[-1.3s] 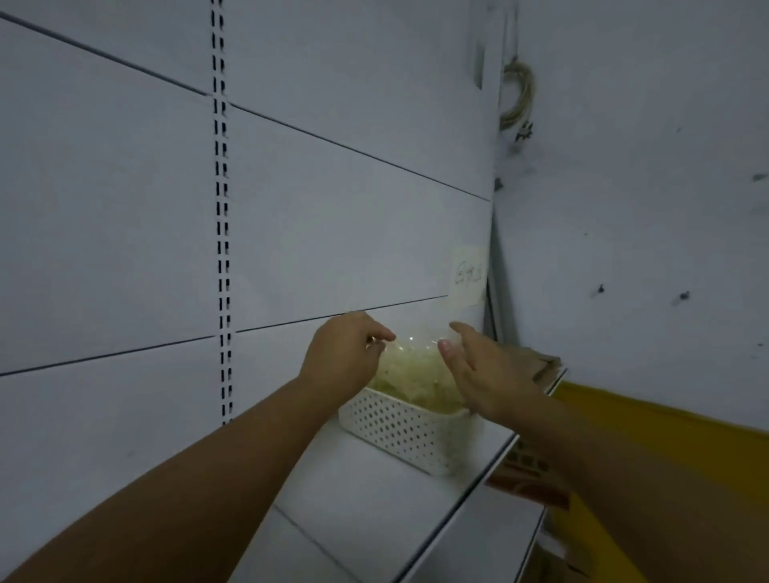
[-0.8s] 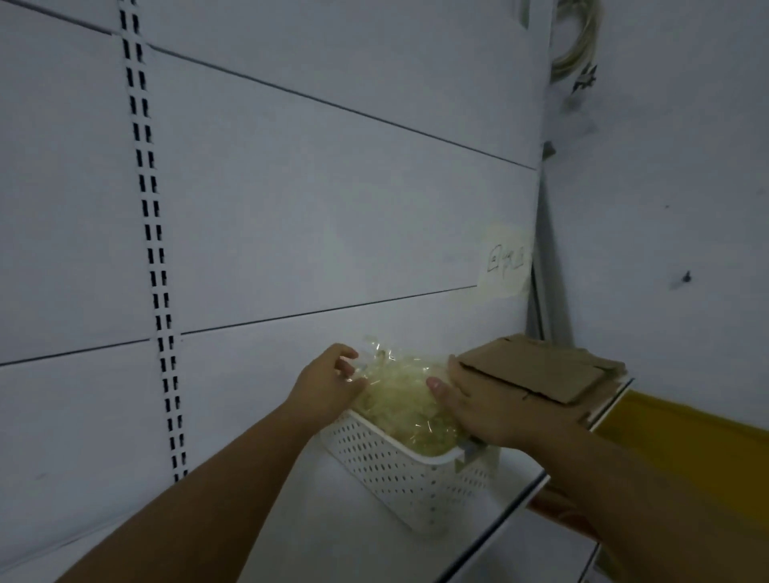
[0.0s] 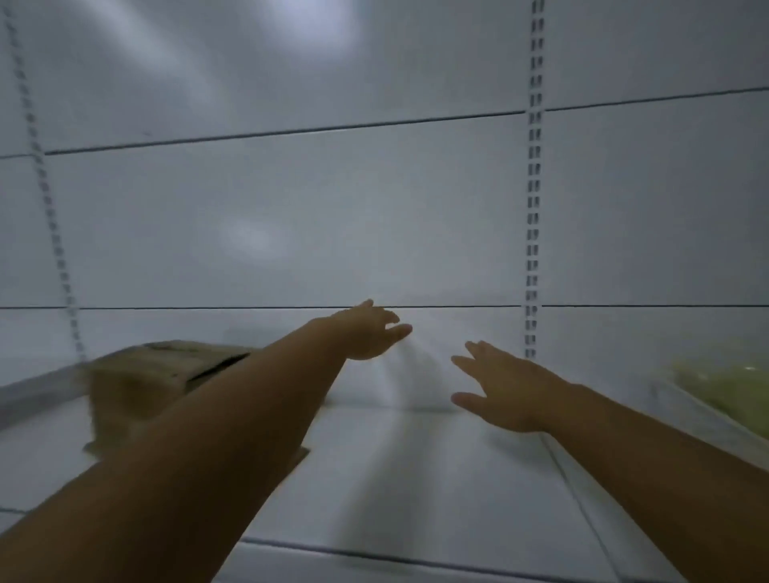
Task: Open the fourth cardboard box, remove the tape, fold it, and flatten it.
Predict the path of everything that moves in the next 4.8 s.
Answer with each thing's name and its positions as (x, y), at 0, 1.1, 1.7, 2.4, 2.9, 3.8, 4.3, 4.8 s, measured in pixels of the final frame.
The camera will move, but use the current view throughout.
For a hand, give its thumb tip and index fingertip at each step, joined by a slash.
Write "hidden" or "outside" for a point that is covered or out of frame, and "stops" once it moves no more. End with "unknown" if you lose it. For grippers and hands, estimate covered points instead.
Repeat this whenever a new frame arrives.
brown cardboard box: (180, 397) (204, 411) (180, 467) (268, 487) (328, 491) hidden hidden outside
left hand: (408, 326)/(396, 319) (183, 488)/(189, 481) (146, 415)/(122, 391) (218, 456)/(236, 441) (265, 428)/(263, 441) outside outside outside
right hand: (450, 391)/(450, 346) (222, 307)/(248, 351) (206, 373)/(214, 423) (235, 484)/(251, 460) (421, 460)/(480, 463) unknown

